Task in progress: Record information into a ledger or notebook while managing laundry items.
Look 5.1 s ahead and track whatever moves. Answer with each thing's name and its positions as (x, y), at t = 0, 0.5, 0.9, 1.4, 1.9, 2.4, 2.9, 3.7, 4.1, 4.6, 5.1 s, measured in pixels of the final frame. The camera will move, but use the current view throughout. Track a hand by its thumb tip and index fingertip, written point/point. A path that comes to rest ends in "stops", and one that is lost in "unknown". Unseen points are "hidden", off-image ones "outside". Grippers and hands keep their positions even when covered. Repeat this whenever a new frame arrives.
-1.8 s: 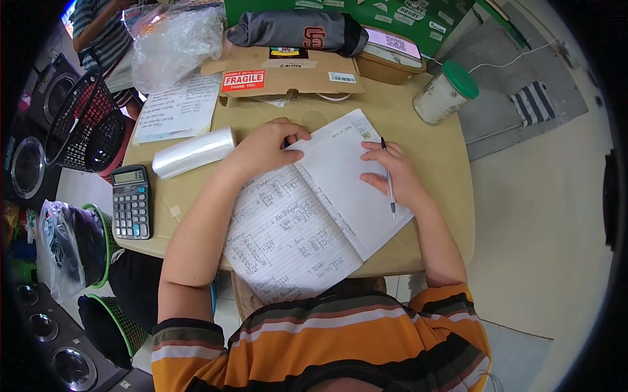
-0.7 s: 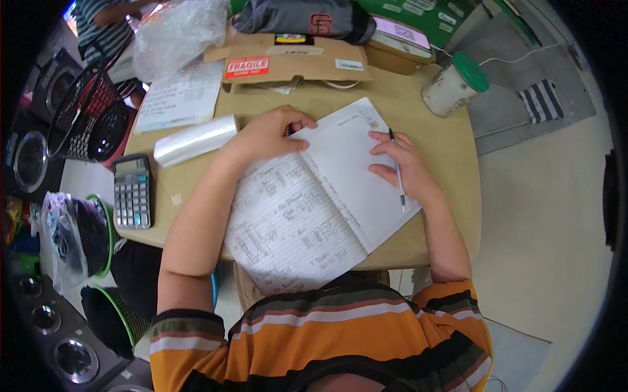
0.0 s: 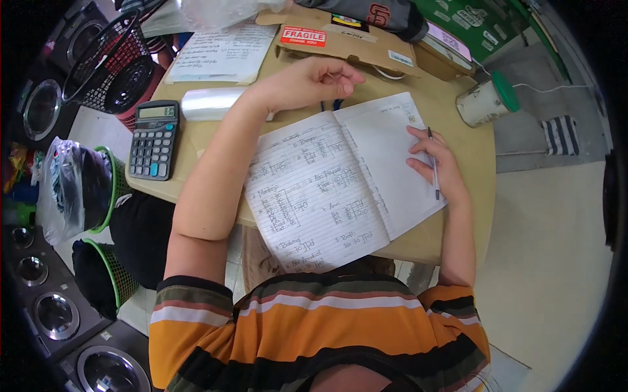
clear ballpoint pen with black tip: (434, 165) (432, 164) (444, 146) (396, 139) (388, 139) (391, 135) (390, 135) (391, 132) (392, 131) (390, 131) (429, 109)
left hand: (353, 92)/(364, 84) (347, 127)/(356, 110) (347, 131)/(354, 116) (341, 125)/(350, 116) (341, 126)/(350, 116) (340, 126)/(350, 117) (340, 125)/(351, 118) (339, 125)/(351, 116) (339, 125)/(351, 117) (339, 124)/(351, 117) (344, 125)/(358, 119)
right hand: (409, 163)/(416, 154) (411, 164)/(415, 153) (411, 98)/(391, 117) (358, 112)/(362, 120) (351, 120)/(370, 131) (355, 120)/(373, 130) (355, 118)/(374, 128) unknown

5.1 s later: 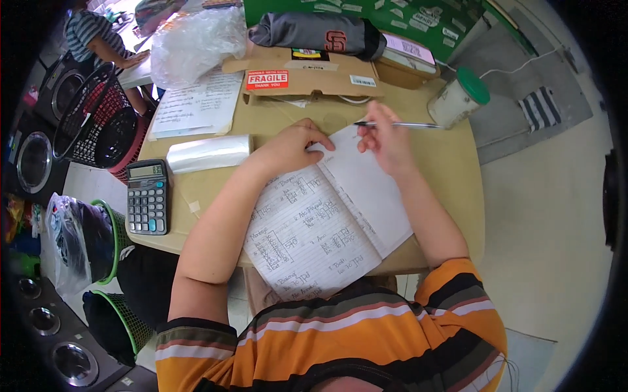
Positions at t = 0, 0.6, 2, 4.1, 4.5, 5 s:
clear ballpoint pen with black tip: (396, 124) (383, 169) (370, 170) (404, 137) (400, 176) (380, 183)
right hand: (374, 102)/(369, 118) (337, 149)/(349, 152) (332, 160)/(354, 165) (376, 120)/(374, 136) (360, 157)/(361, 164) (339, 173)/(360, 179)

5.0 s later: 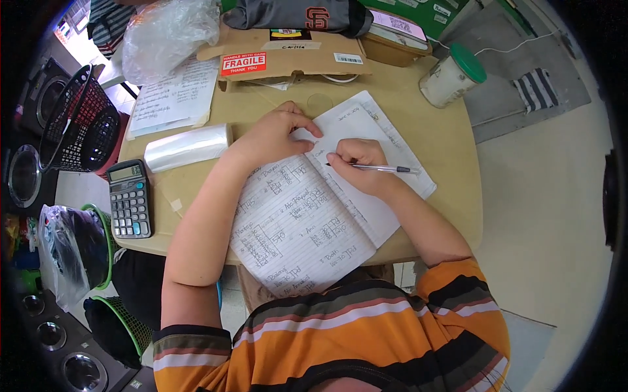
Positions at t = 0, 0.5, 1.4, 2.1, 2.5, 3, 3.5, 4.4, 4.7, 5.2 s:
clear ballpoint pen with black tip: (373, 168) (370, 167) (373, 164) (373, 161) (375, 161) (372, 159) (372, 159) (386, 157) (387, 150) (390, 145)
right hand: (328, 158)/(352, 164) (329, 161)/(349, 165) (334, 155)/(353, 159) (335, 151)/(353, 156) (339, 152)/(356, 156) (338, 151)/(355, 154) (340, 151)/(355, 154) (351, 146)/(367, 156) (353, 140)/(371, 150) (357, 138)/(372, 147)

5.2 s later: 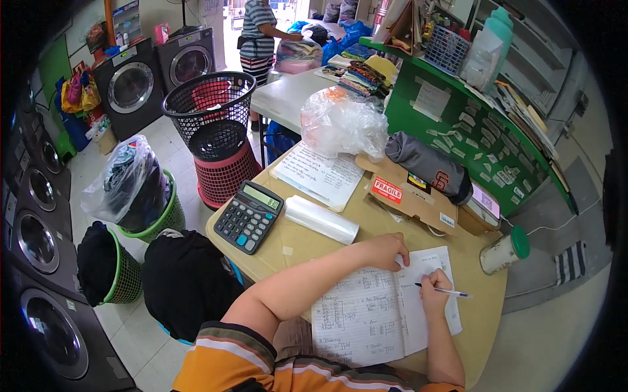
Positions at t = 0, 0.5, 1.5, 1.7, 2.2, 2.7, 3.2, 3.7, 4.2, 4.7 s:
clear ballpoint pen with black tip: (443, 290) (444, 297) (434, 299) stops
right hand: (423, 276)/(430, 287) (435, 271)/(421, 276) (420, 275)/(418, 275) (419, 275)/(416, 278) (417, 276)/(415, 278) stops

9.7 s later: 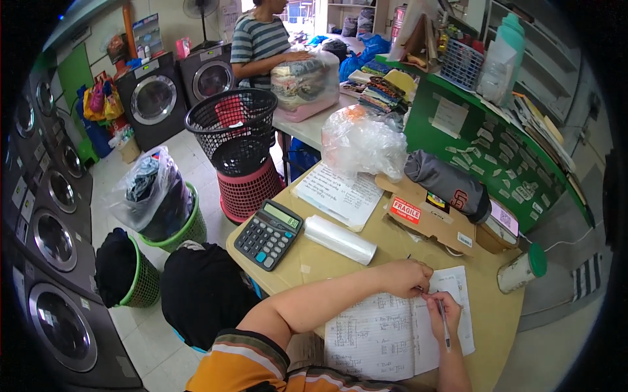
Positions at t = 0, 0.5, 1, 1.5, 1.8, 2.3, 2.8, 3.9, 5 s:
blue capped pen: (419, 289) (414, 289) (414, 290) (414, 289) (413, 289) (413, 290) (413, 291) (410, 287) (406, 267)
left hand: (416, 294)/(421, 294) (413, 293)/(418, 292) (413, 297)/(418, 294) (413, 296)/(418, 293) (412, 297)/(418, 293) (413, 297)/(418, 294) (413, 297)/(417, 294) (411, 294)/(417, 293) (410, 280)/(405, 272)
right hand: (431, 298)/(431, 298) (421, 307)/(425, 301) (421, 307)/(425, 301) (422, 306)/(424, 301) (423, 306)/(425, 302) (422, 306)/(426, 302) (421, 307)/(424, 302) (420, 305)/(423, 299) (440, 295)/(441, 290)

